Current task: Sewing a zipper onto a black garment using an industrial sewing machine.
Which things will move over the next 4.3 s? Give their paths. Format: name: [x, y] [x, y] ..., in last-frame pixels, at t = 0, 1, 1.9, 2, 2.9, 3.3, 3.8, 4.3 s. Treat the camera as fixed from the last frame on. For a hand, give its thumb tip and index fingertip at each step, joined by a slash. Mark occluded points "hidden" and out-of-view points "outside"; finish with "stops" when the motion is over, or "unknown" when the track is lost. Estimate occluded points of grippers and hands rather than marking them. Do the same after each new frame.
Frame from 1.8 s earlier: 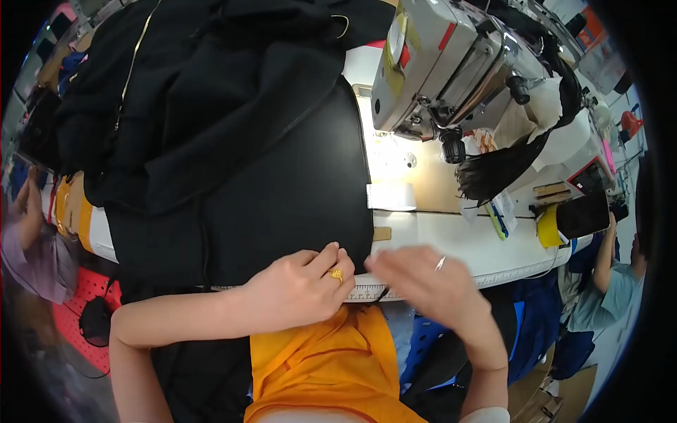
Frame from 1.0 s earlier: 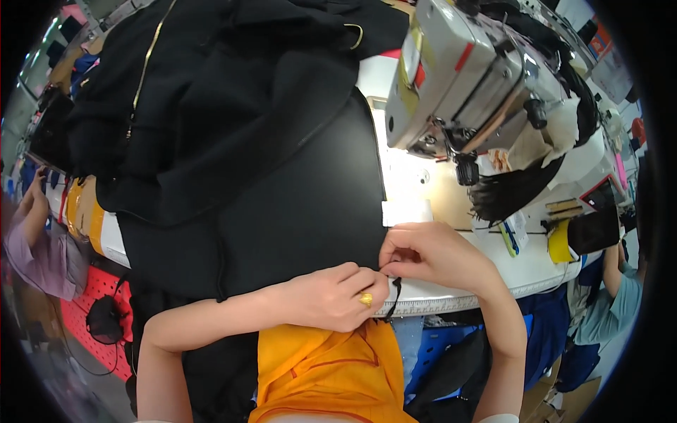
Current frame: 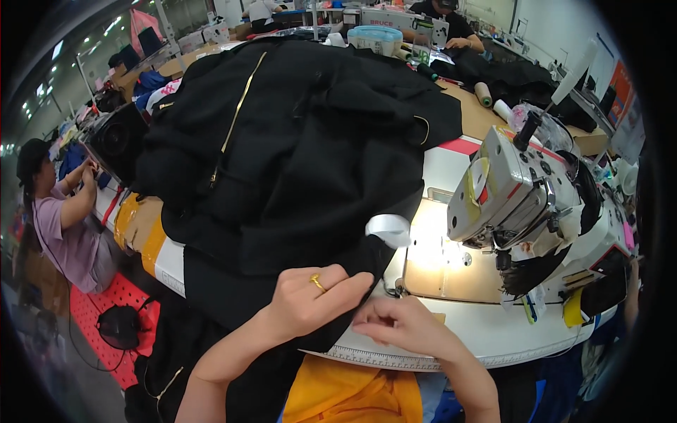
black zip jacket with white label: [301, 233] [312, 246] [326, 256] [335, 252] [350, 256] [351, 252] [352, 236] [338, 263]
left hand: [351, 284]/[367, 275] [339, 305]/[357, 299] [380, 302]/[392, 296] [390, 305]/[404, 298] [401, 328]/[408, 308] [403, 334]/[419, 303] [434, 291]/[442, 286] [418, 271]/[410, 256]
right hand: [358, 332]/[364, 312] [385, 302]/[381, 293] [388, 332]/[408, 306] [389, 329]/[407, 310] [415, 320]/[417, 312] [406, 326]/[408, 315] [375, 330]/[360, 301] [434, 304]/[421, 284]

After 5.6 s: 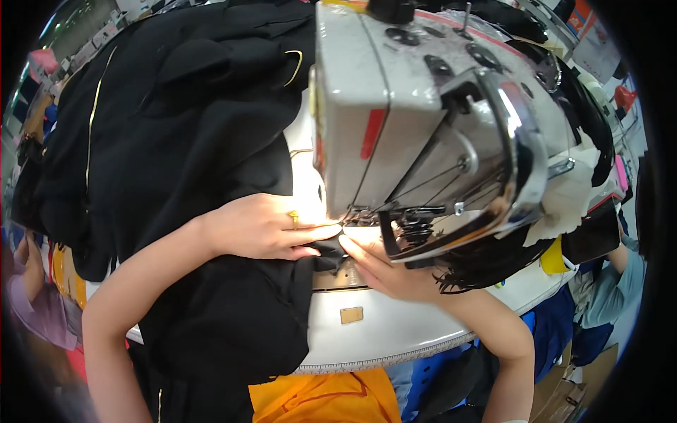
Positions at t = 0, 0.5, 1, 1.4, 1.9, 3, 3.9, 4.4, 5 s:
black zip jacket with white label: [212, 201] [212, 241] [213, 251] [210, 244] [206, 266] [220, 288] [209, 246] [221, 180] [220, 172]
left hand: [308, 258]/[334, 231] [302, 229]/[334, 215] [309, 224]/[328, 215] [305, 217]/[318, 208] [302, 256]/[323, 240] [319, 292]/[320, 276] [313, 353]/[305, 299] [294, 218]/[334, 222] [296, 212]/[331, 209]
right hand: [365, 264]/[350, 239] [363, 271]/[348, 244] [364, 275]/[345, 245] [363, 266]/[343, 242] [364, 281]/[338, 268] outside/[294, 406] [354, 304]/[326, 292] [377, 265]/[357, 247] [375, 256]/[359, 240]

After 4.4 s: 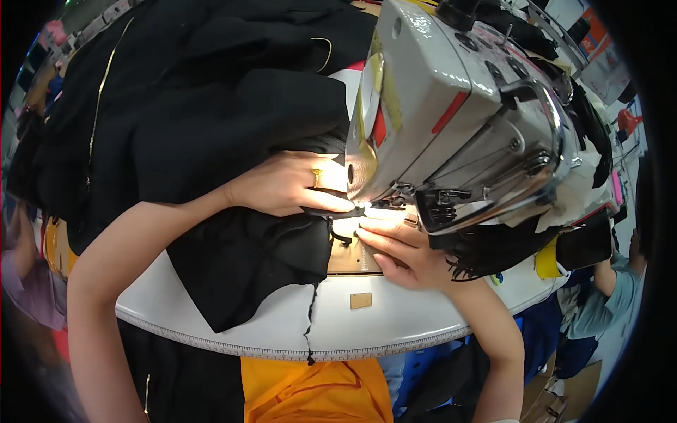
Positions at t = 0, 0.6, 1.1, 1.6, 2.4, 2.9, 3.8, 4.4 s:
black zip jacket with white label: [233, 159] [232, 150] [234, 142] [206, 179] [207, 223] [219, 211] [257, 222] [232, 199]
left hand: [304, 203]/[344, 210] [306, 197]/[342, 196] [301, 194]/[343, 188] [271, 230]/[295, 207] [310, 342]/[303, 308] [320, 258]/[336, 225] [344, 172]/[346, 159] [318, 259]/[339, 240]
right hand: [383, 255]/[364, 236] [381, 246]/[366, 229] [378, 248]/[363, 223] [312, 332]/[276, 322] [273, 200]/[253, 176] [346, 316]/[328, 293] [359, 263]/[347, 234] [354, 277]/[347, 257]

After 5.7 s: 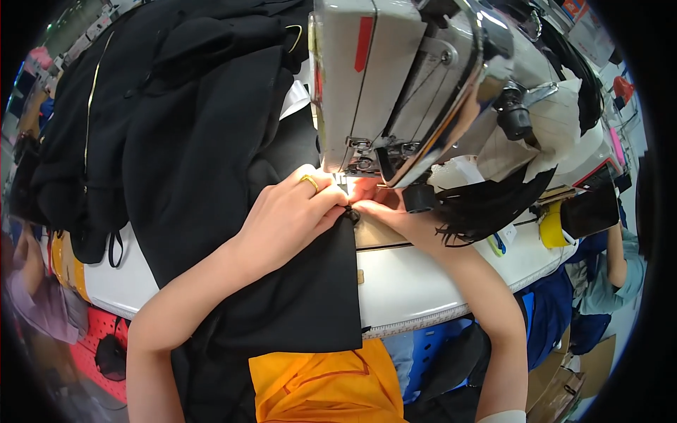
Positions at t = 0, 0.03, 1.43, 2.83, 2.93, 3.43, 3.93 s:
black zip jacket with white label: [222, 190] [221, 191] [214, 183] [213, 195] stops
left hand: [331, 213]/[335, 203] [332, 213]/[335, 203] [301, 208]/[322, 188] [323, 186]/[320, 177] [321, 188]/[322, 181] [314, 206]/[327, 192] [326, 186]/[321, 174]
right hand: [353, 204]/[355, 194] [355, 206]/[357, 194] [352, 224]/[345, 198] [356, 222]/[337, 204] [363, 208]/[351, 189] [365, 206]/[359, 192] [364, 212]/[356, 192]

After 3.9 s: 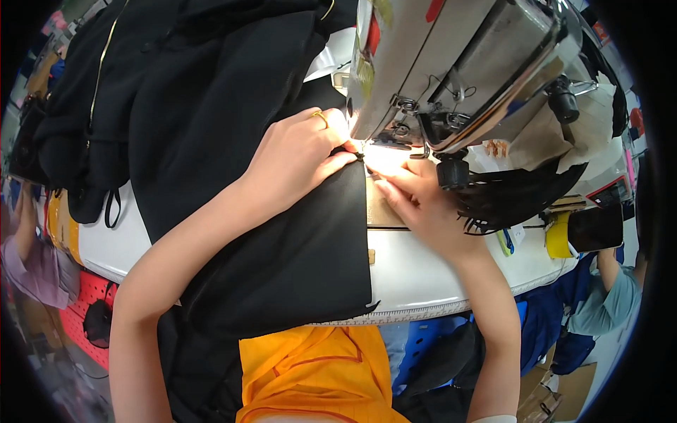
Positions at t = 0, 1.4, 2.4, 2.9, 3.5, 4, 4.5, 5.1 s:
black zip jacket with white label: [227, 159] [227, 146] [225, 176] [230, 154] [249, 90] [234, 135] [239, 131] [228, 135]
left hand: [346, 159]/[342, 147] [325, 168]/[344, 160] [345, 257]/[362, 230] [323, 234]/[314, 212] [341, 113]/[345, 99] [336, 278]/[324, 250] [335, 232]/[340, 173] [349, 177]/[348, 163]
right hand: [382, 191]/[376, 169] [366, 212]/[359, 182] [363, 294]/[368, 249] [336, 304]/[340, 278] [349, 226]/[352, 193] [360, 236]/[345, 201] [368, 212]/[358, 186] [378, 213]/[370, 188]

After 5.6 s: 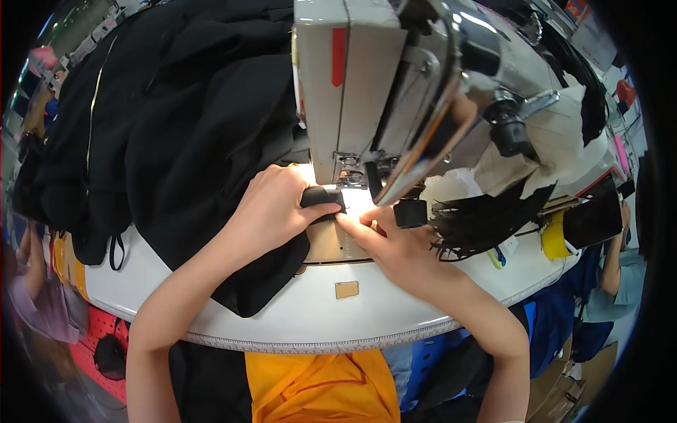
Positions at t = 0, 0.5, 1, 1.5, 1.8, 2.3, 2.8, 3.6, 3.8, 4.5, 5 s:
black zip jacket with white label: [217, 169] [214, 175] [212, 170] [206, 170] [209, 165] [212, 170] [205, 237] [167, 256] [210, 265] [198, 376] [200, 372]
left hand: [329, 204]/[316, 198] [323, 258]/[335, 223] [296, 263]/[322, 215] [293, 260]/[320, 206] [296, 246]/[313, 208] [314, 237]/[319, 198] [208, 167]/[207, 157] [102, 212]/[96, 144] [249, 181]/[239, 95] outside/[157, 422] [180, 390]/[159, 386]
right hand: [359, 238]/[337, 215] [359, 241]/[354, 231] [364, 228]/[350, 208] [347, 227]/[355, 225] [358, 230]/[351, 211] [359, 224]/[342, 208] [300, 297]/[277, 284] [317, 322]/[310, 311] [323, 323]/[306, 311] [299, 335]/[282, 316] [267, 345]/[232, 324]

